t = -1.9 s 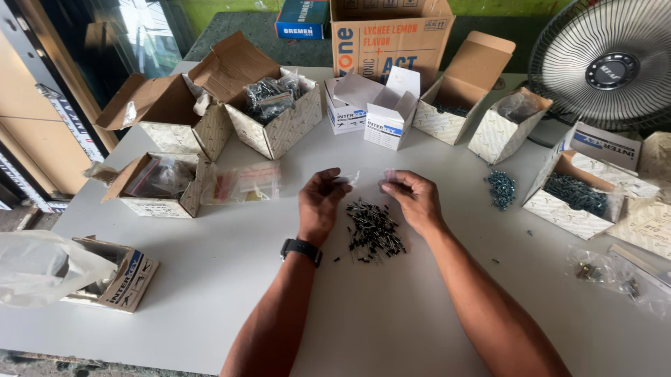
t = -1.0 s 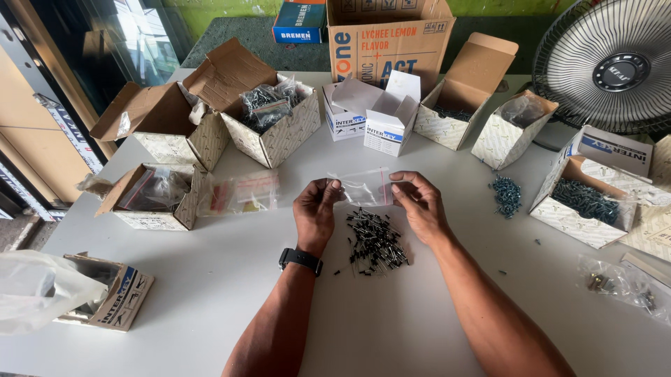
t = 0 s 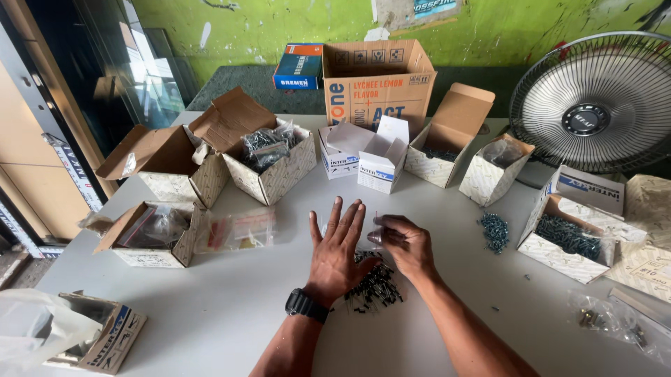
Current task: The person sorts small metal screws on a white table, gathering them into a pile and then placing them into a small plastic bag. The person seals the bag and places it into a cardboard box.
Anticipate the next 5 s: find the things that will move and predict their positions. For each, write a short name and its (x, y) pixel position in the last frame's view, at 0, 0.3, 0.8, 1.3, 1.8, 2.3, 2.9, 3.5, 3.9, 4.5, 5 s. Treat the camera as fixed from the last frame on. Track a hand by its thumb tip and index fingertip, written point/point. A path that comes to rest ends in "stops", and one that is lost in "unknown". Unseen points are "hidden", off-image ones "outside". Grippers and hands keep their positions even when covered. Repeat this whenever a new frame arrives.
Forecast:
small clear zip bag: (372, 232) (365, 248) (361, 238) (317, 228) (320, 228) (329, 236) (337, 245) (342, 249) (347, 247) (347, 247) (327, 231)
pile of small black screws: (374, 283) (374, 283) (374, 283) (352, 278) (351, 274) (362, 278) (368, 285) stops
left hand: (381, 262)/(363, 207) (372, 259)/(365, 208) (365, 249)/(356, 217) (335, 234)/(314, 208) (339, 236)/(318, 211) (347, 249)/(333, 218) (352, 260)/(346, 226) (360, 264)/(350, 227) (364, 265)/(350, 225) (365, 262)/(349, 226) (353, 242)/(335, 216)
right hand: (372, 236)/(372, 222) (361, 246)/(365, 230) (371, 238)/(368, 230) (336, 313)/(341, 240) (336, 280)/(337, 258) (363, 294)/(363, 248) (374, 269)/(370, 261) (376, 237)/(377, 225) (362, 233)/(367, 222) (371, 246)/(362, 219) (365, 247)/(387, 214)

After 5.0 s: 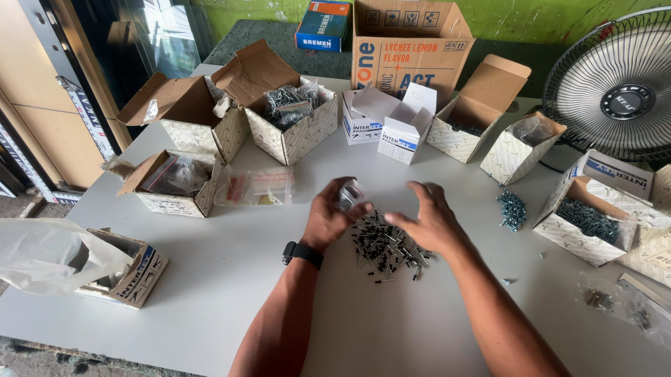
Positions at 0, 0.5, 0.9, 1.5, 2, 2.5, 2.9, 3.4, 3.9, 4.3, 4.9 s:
small clear zip bag: (349, 195) (338, 191) (346, 194) (369, 215) (378, 218) (376, 219) (376, 220) (375, 219) (372, 214) (329, 191) (351, 198)
pile of small black screws: (386, 246) (370, 238) (378, 245) (397, 258) (397, 258) (397, 258) (397, 258) (397, 258) (397, 258) (385, 247) (375, 250)
left hand: (375, 208)/(358, 181) (359, 193)/(343, 174) (367, 199)/(356, 183) (390, 233)/(377, 190) (395, 236)/(382, 200) (395, 235)/(382, 200) (394, 235)/(383, 200) (393, 235)/(383, 201) (390, 228)/(381, 199) (349, 185)/(336, 172) (377, 207)/(358, 178)
right hand: (386, 214)/(410, 184) (365, 242)/(367, 223) (382, 234)/(375, 227) (402, 206)/(406, 198) (390, 208)/(392, 198) (403, 220)/(393, 196) (395, 217)/(393, 194) (393, 217)/(390, 194) (384, 211)/(388, 191) (377, 227)/(382, 202) (362, 249)/(362, 229)

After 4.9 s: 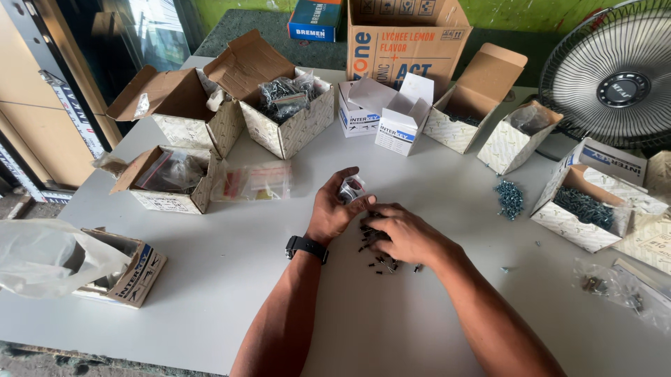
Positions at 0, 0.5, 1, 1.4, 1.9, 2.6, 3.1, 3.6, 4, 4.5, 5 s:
small clear zip bag: (351, 191) (359, 197) (368, 207) (375, 207) (369, 203) (370, 205) (365, 202) (353, 197) (353, 195) (344, 194) (332, 190)
pile of small black screws: (377, 243) (398, 247) (399, 251) (399, 251) (399, 251) (399, 251) (399, 251) (399, 251) (399, 251) (395, 250) (375, 247)
left hand: (377, 200)/(358, 171) (382, 214)/(370, 189) (388, 223)/(376, 192) (393, 224)/(378, 192) (390, 219)/(375, 191) (392, 221)/(378, 194) (391, 219)/(378, 193) (381, 210)/(368, 185) (378, 210)/(365, 181) (371, 192)/(349, 170) (358, 181)/(328, 162)
right hand: (364, 242)/(363, 222) (389, 220)/(381, 216) (395, 195)/(399, 184) (388, 192)/(392, 182) (389, 201)/(381, 192) (387, 202)/(383, 181) (387, 197)/(389, 176) (404, 190)/(403, 177) (392, 205)/(389, 184) (375, 204)/(370, 182) (353, 244)/(351, 228)

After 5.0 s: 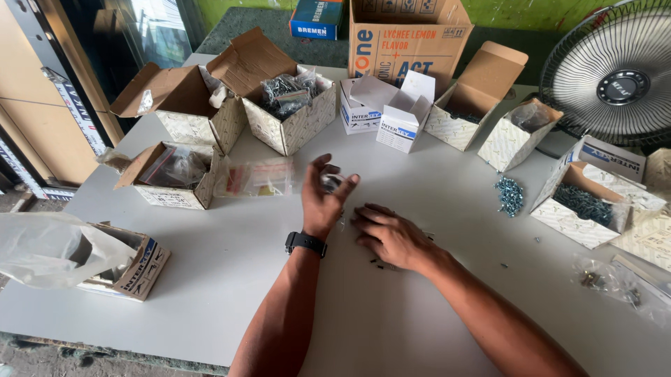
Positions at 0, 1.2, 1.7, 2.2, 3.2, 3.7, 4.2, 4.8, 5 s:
small clear zip bag: (332, 185) (367, 208) (374, 214) (376, 213) (376, 215) (375, 214) (344, 197) (359, 198) (359, 196)
pile of small black screws: (375, 241) (411, 245) (412, 253) (412, 253) (412, 253) (412, 253) (412, 253) (381, 237) (383, 238)
left hand: (358, 177)/(329, 158) (380, 228)/(374, 197) (388, 235)/(382, 202) (389, 234)/(383, 203) (389, 235)/(383, 206) (389, 235)/(383, 205) (358, 194)/(351, 174) (377, 210)/(366, 187) (377, 210)/(365, 188)
right hand: (354, 239)/(351, 224) (405, 225)/(400, 216) (393, 211)/(394, 199) (395, 211)/(394, 199) (398, 216)/(403, 192) (395, 217)/(399, 192) (398, 228)/(417, 197) (368, 236)/(364, 231) (376, 233)/(374, 231)

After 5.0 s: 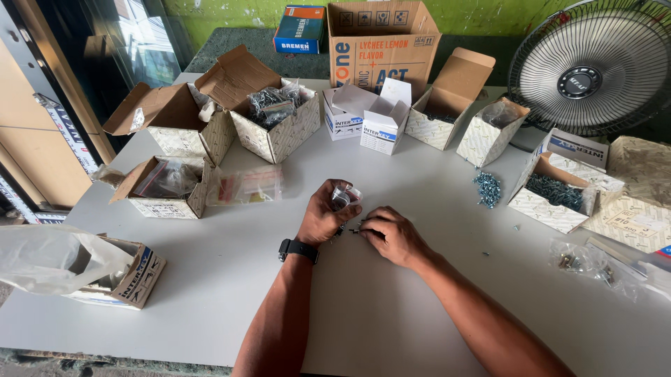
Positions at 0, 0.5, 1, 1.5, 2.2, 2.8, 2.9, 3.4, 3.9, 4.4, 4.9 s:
small clear zip bag: (344, 198) (355, 210) (357, 212) (362, 214) (361, 215) (360, 213) (360, 213) (336, 198) (347, 200) (356, 208) (357, 209)
pile of small black screws: (364, 231) (370, 231) (388, 243) (384, 243) (384, 243) (384, 243) (384, 243) (384, 243) (366, 230) (376, 239) (394, 247)
left hand: (362, 210)/(350, 190) (370, 223)/(361, 198) (371, 227)/(365, 201) (371, 231)/(370, 202) (373, 231)/(371, 204) (372, 229)/(371, 203) (372, 227)/(370, 203) (353, 202)/(343, 185) (364, 212)/(354, 188) (373, 225)/(366, 194) (371, 225)/(366, 197)
right hand: (363, 232)/(361, 231) (380, 243)/(366, 230) (388, 229)/(385, 215) (378, 210)/(385, 196) (389, 209)/(378, 195) (385, 215)/(378, 200) (384, 218)/(378, 202) (384, 221)/(395, 197) (360, 234)/(357, 231) (385, 243)/(379, 245) (395, 224)/(390, 214)

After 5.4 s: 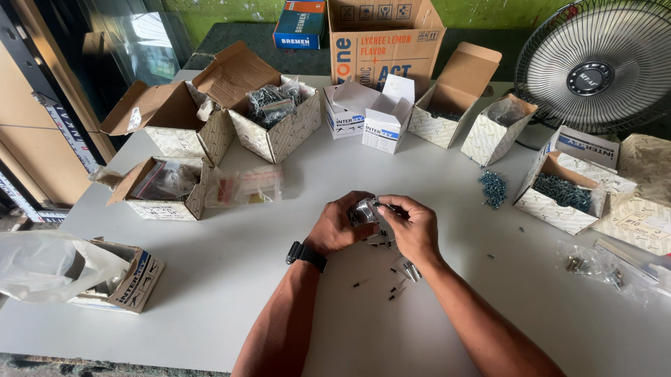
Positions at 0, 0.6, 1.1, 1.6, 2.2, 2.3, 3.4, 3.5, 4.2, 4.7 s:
small clear zip bag: (363, 214) (363, 213) (351, 202) (330, 195) (354, 203) (355, 205) (356, 205) (355, 206) (357, 208) (342, 198)
pile of small black screws: (395, 265) (395, 265) (387, 254) (351, 231) (368, 243) (368, 242) (393, 253) (393, 253) (393, 253) (375, 239)
left hand: (377, 229)/(373, 200) (376, 230)/(374, 201) (366, 212)/(362, 188) (343, 190)/(331, 174) (369, 214)/(361, 186) (369, 214)/(361, 187) (377, 222)/(370, 194) (379, 222)/(372, 193) (377, 224)/(372, 197) (357, 200)/(349, 179)
right hand: (382, 209)/(381, 199) (385, 210)/(382, 192) (382, 316)/(405, 232) (348, 236)/(347, 225) (385, 259)/(370, 251) (386, 256)/(372, 251) (372, 195)/(374, 185) (374, 198)/(371, 186) (376, 203)/(369, 184) (357, 274)/(388, 222)

